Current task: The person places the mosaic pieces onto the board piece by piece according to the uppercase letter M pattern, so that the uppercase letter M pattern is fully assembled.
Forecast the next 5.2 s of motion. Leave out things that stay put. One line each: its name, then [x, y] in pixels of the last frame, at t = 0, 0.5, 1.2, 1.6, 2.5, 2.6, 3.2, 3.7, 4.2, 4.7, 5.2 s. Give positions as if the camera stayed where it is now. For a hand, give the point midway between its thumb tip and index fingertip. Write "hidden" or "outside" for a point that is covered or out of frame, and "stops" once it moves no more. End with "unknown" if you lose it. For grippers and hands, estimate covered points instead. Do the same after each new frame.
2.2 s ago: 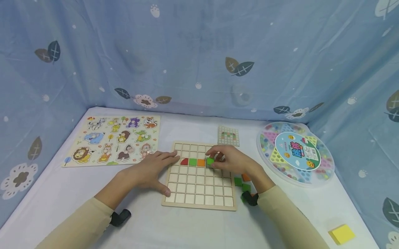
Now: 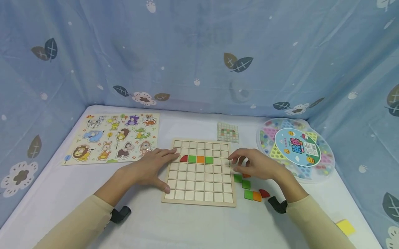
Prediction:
red quarter-circle tile: [264, 194] [264, 194] [264, 194] [263, 193] [264, 194] [264, 194] [263, 191] [262, 186] [261, 178] [252, 170] [241, 165]
right hand: [233, 166] [242, 174] [255, 186] [260, 191] [262, 193] [262, 193] [262, 194] [263, 189] [262, 180] [253, 173] [243, 168]

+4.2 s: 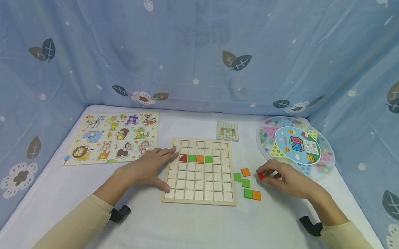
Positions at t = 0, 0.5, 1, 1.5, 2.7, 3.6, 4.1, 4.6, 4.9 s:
red quarter-circle tile: [261, 176] [252, 169] [241, 164] [231, 160] [216, 157] stops
right hand: [262, 179] [253, 171] [242, 167] [232, 163] [216, 158] [215, 159] [224, 160] [234, 167] [236, 171]

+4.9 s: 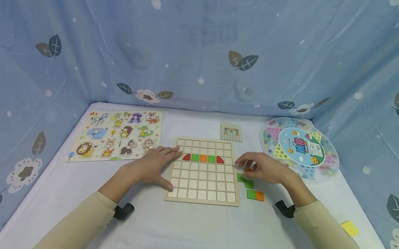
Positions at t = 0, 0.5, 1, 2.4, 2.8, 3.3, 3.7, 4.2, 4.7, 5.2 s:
green square tile: [241, 178] [241, 178] [241, 175] [224, 161] [215, 161] [205, 159] [197, 159] [189, 158] [189, 160] [186, 162]
right hand: [240, 172] [239, 177] [240, 175] [224, 163] [215, 163] [205, 161] [198, 159] [189, 159] [187, 162] [185, 164]

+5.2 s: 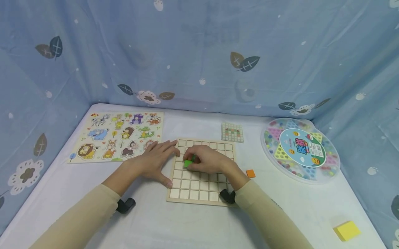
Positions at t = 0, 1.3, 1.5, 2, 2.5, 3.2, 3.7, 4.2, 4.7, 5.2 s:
orange square tile: [262, 196] [262, 196] [262, 196] [262, 196] [262, 196] [262, 196] [262, 196] [263, 190] [261, 187] [259, 177]
right hand: [186, 165] [200, 167] [208, 166] [226, 169] [242, 177] [252, 189] [257, 192] [260, 190] [261, 187] [260, 179]

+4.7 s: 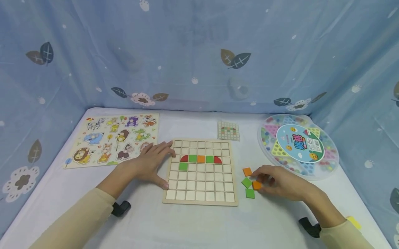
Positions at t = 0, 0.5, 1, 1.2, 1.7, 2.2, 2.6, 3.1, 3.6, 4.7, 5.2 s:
orange square tile: [257, 185] [254, 175] [244, 171] [238, 169] [226, 167] [209, 165] [200, 164] [194, 169] [187, 171] [183, 175] [183, 175]
right hand: [257, 186] [255, 178] [246, 173] [239, 172] [226, 169] [210, 168] [201, 167] [195, 172] [187, 174] [182, 177] [182, 176]

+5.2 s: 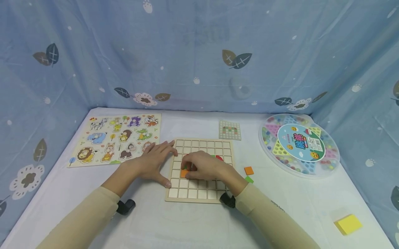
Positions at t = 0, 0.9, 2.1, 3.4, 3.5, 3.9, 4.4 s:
green square tile: [249, 180] [249, 180] [249, 180] [246, 175] [246, 171] [245, 162] [239, 160]
right hand: [184, 175] [210, 174] [244, 176] [247, 174] [247, 171] [248, 164] [241, 162]

